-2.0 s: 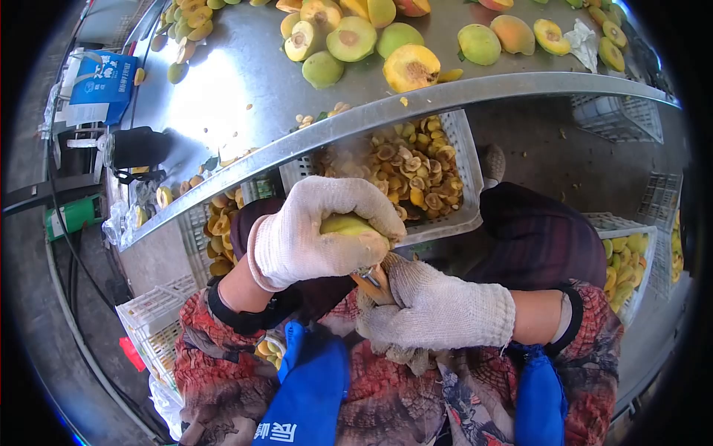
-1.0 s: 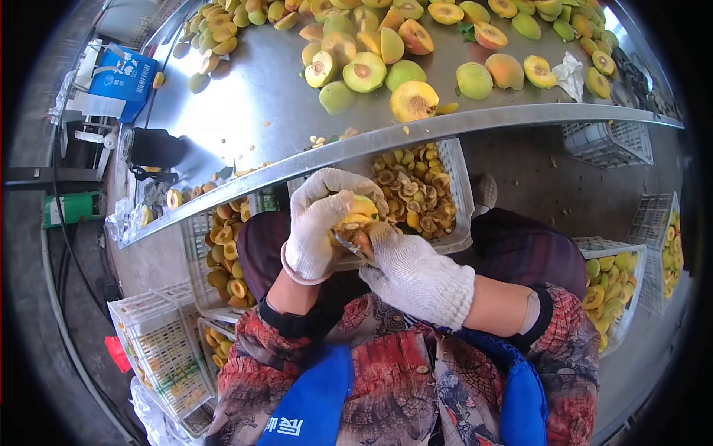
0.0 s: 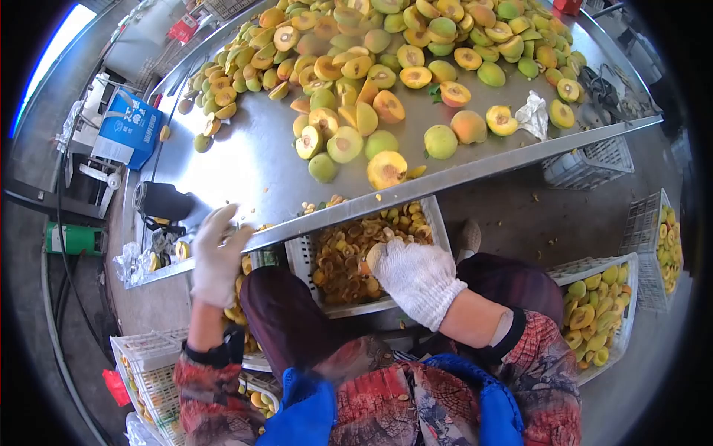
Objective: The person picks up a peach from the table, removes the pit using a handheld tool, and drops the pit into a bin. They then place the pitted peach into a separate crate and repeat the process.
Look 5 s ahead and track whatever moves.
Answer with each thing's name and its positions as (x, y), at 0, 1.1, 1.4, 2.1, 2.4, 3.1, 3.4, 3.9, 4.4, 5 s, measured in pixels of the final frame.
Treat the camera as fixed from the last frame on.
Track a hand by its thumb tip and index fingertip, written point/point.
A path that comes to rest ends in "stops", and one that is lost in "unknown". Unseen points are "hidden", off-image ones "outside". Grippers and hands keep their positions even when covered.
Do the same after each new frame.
wooden-handled pitting tool: (365, 266) (397, 205) (366, 233) (352, 286) (357, 232) (345, 272) (345, 276) (345, 284) (342, 294) (365, 271)
large yellow peach half: (387, 169) (354, 233) (326, 250) (336, 274) (332, 213) (337, 246) (346, 250) (353, 259) (326, 249) hidden
left hand: (250, 232)/(237, 207) (318, 189)/(356, 188) (276, 209)/(320, 213) (321, 221)/(340, 248) (252, 158)/(333, 164) (305, 235)/(334, 218) (324, 228)/(349, 226) (357, 242)/(362, 246) (297, 212)/(332, 216) (209, 248)/(194, 230)
right hand: (378, 267)/(392, 262) (376, 230)/(370, 220) (354, 267)/(362, 247) (352, 293)/(359, 286) (346, 268)/(356, 237) (346, 300)/(344, 280) (345, 301)/(345, 281) (343, 310)/(346, 298) (347, 303)/(348, 290) (381, 272)/(387, 271)

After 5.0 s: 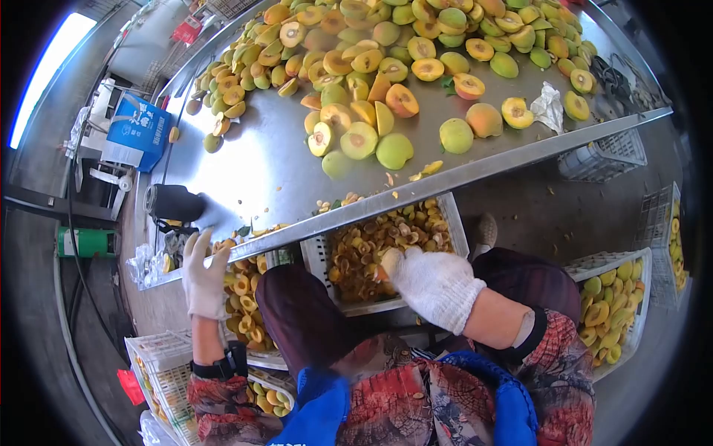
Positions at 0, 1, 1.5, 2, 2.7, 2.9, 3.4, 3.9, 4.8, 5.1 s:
wooden-handled pitting tool: (382, 271) (372, 248) (374, 264) (372, 288) (367, 298) (365, 303) (371, 304) (366, 300) (339, 281) (342, 274)
small green peach half: (336, 165) (346, 234) (360, 254) (361, 271) (369, 276) (370, 275) (376, 279) (365, 276) (321, 269) (323, 265)
left hand: (222, 250)/(207, 233) (310, 201)/(356, 201) (335, 222)/(365, 224) (337, 246)/(362, 245) (370, 258)/(381, 257) (378, 268)/(382, 269) (381, 264)/(382, 271) (359, 258)/(372, 263) (298, 236)/(323, 240) (303, 232)/(318, 235)
right hand: (399, 272)/(405, 271) (373, 270)/(373, 250) (379, 288)/(371, 267) (371, 313)/(366, 289) (365, 330)/(374, 308) (365, 332)/(374, 312) (369, 336)/(374, 328) (362, 339)/(367, 340) (346, 296)/(347, 282) (363, 283)/(359, 269)

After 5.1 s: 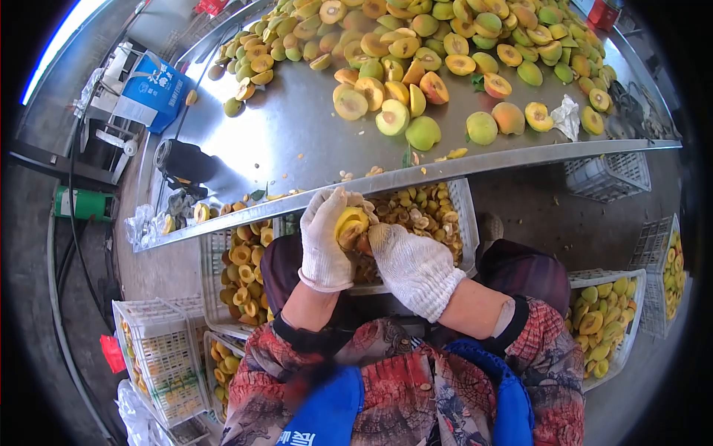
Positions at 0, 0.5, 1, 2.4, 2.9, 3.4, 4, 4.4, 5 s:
wooden-handled pitting tool: (363, 242) (379, 241) (381, 234) (393, 217) (390, 227) (384, 243) (388, 254) stops
small green peach half: (351, 226) (288, 229) hidden hidden hidden hidden hidden hidden hidden
pale yellow-green peach half: (350, 104) (350, 104) (350, 104) (372, 200) (380, 212) (387, 222) (393, 224) (393, 225) (386, 225)
left hand: (336, 190)/(349, 196) (269, 196)/(291, 205) (316, 123)/(304, 80) (330, 172)/(377, 166) (358, 184)/(382, 180) (372, 197)/(390, 193) (403, 218)/(410, 216) (414, 218)/(411, 221) (377, 194)/(395, 204)
right hand: (384, 253)/(381, 239) (379, 269)/(382, 249) (402, 245)/(402, 238) (396, 241)/(397, 217) (394, 254)/(390, 223) (382, 269)/(383, 245) (390, 282)/(389, 264) (385, 286)/(390, 275) (388, 278)/(389, 261)

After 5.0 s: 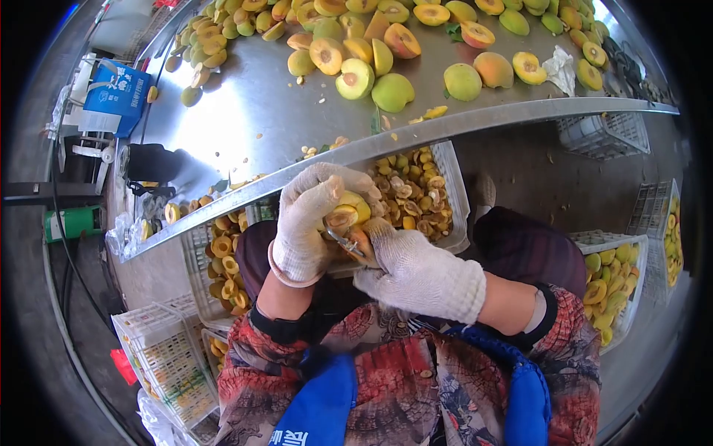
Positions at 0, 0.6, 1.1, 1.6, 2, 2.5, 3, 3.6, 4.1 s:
wooden-handled pitting tool: (355, 245) (360, 224) hidden hidden hidden (413, 197) (392, 197) (366, 208) (362, 227)
round green peach half: (392, 93) (392, 93) (392, 93) (392, 93) (392, 93) (399, 76) (326, 163) (337, 194) (339, 210)
left hand: (328, 177)/(358, 184) (302, 179)/(308, 184) (306, 95)/(301, 41) (359, 91)/(348, 71) (377, 73)/(364, 55) (422, 97)/(403, 63) (299, 162)/(318, 126) (294, 167)/(338, 150) (303, 185)/(341, 169)
right hand: (360, 273)/(360, 251) (391, 217)/(374, 185) (398, 218)/(394, 199) (414, 200)/(417, 198) (434, 215)/(419, 191) (439, 207)/(436, 199) (407, 217)/(411, 200) (368, 240)/(366, 208) (365, 249)/(363, 229)

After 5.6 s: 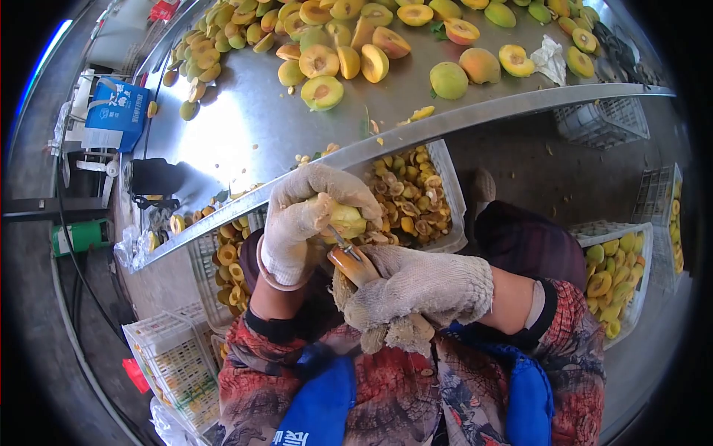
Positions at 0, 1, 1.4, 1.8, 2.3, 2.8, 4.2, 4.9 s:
wooden-handled pitting tool: (351, 260) (368, 215) (373, 213) (378, 186) (356, 185) (363, 203) (356, 239) (355, 249)
round green peach half: (343, 221) (219, 235) hidden hidden hidden hidden hidden hidden
orange-yellow peach half: (319, 62) (319, 62) (318, 58) (299, 55) (333, 174) (340, 189) (353, 206) (345, 217)
left hand: (321, 202)/(355, 199) (234, 224)/(214, 217) (306, 62)/(293, 37) (306, 52)/(292, 42) (305, 147)/(332, 136) (279, 161)/(338, 152) (361, 189)/(362, 191) (341, 182)/(362, 196)
right hand: (350, 305)/(348, 308) (396, 214)/(387, 189) (391, 215)/(398, 211) (384, 205)/(387, 191) (362, 215)/(358, 186) (372, 231)/(368, 205) (357, 268)/(364, 252) (350, 292)/(356, 281)

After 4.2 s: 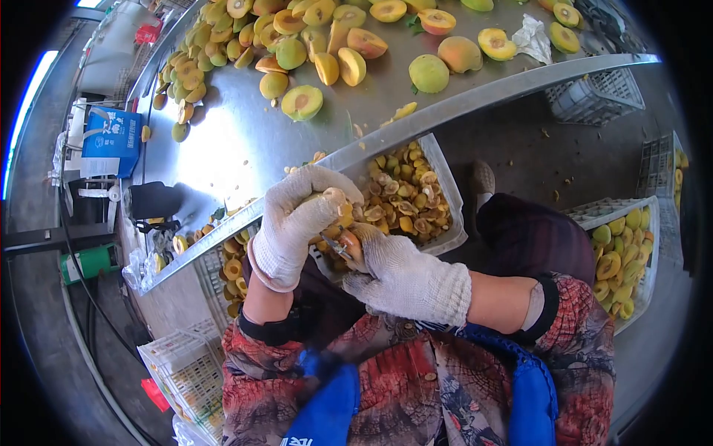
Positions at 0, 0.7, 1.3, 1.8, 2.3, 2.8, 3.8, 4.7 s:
wooden-handled pitting tool: (345, 246) (344, 258) (339, 260) (339, 239) (376, 214) (368, 212) (351, 205) (352, 239)
orange-yellow peach half: (335, 215) (325, 228) (318, 232) (312, 215) hidden hidden hidden hidden
small orange peach half: (274, 85) (274, 85) (274, 85) (274, 85) (274, 85) (273, 69) (316, 198) (333, 223)
left hand: (337, 199)/(344, 199) (316, 195)/(343, 205) (282, 199)/(334, 204) (273, 180)/(322, 184) (199, 235)/(182, 228) (289, 82)/(260, 63) (276, 165)/(317, 160) (309, 184)/(336, 194)
right hand: (348, 276)/(355, 259) (342, 301)/(349, 288) (343, 311)/(339, 311) (341, 251)/(353, 235) (401, 213)/(403, 201) (394, 214)/(395, 203) (355, 236)/(353, 208) (356, 264)/(357, 246)

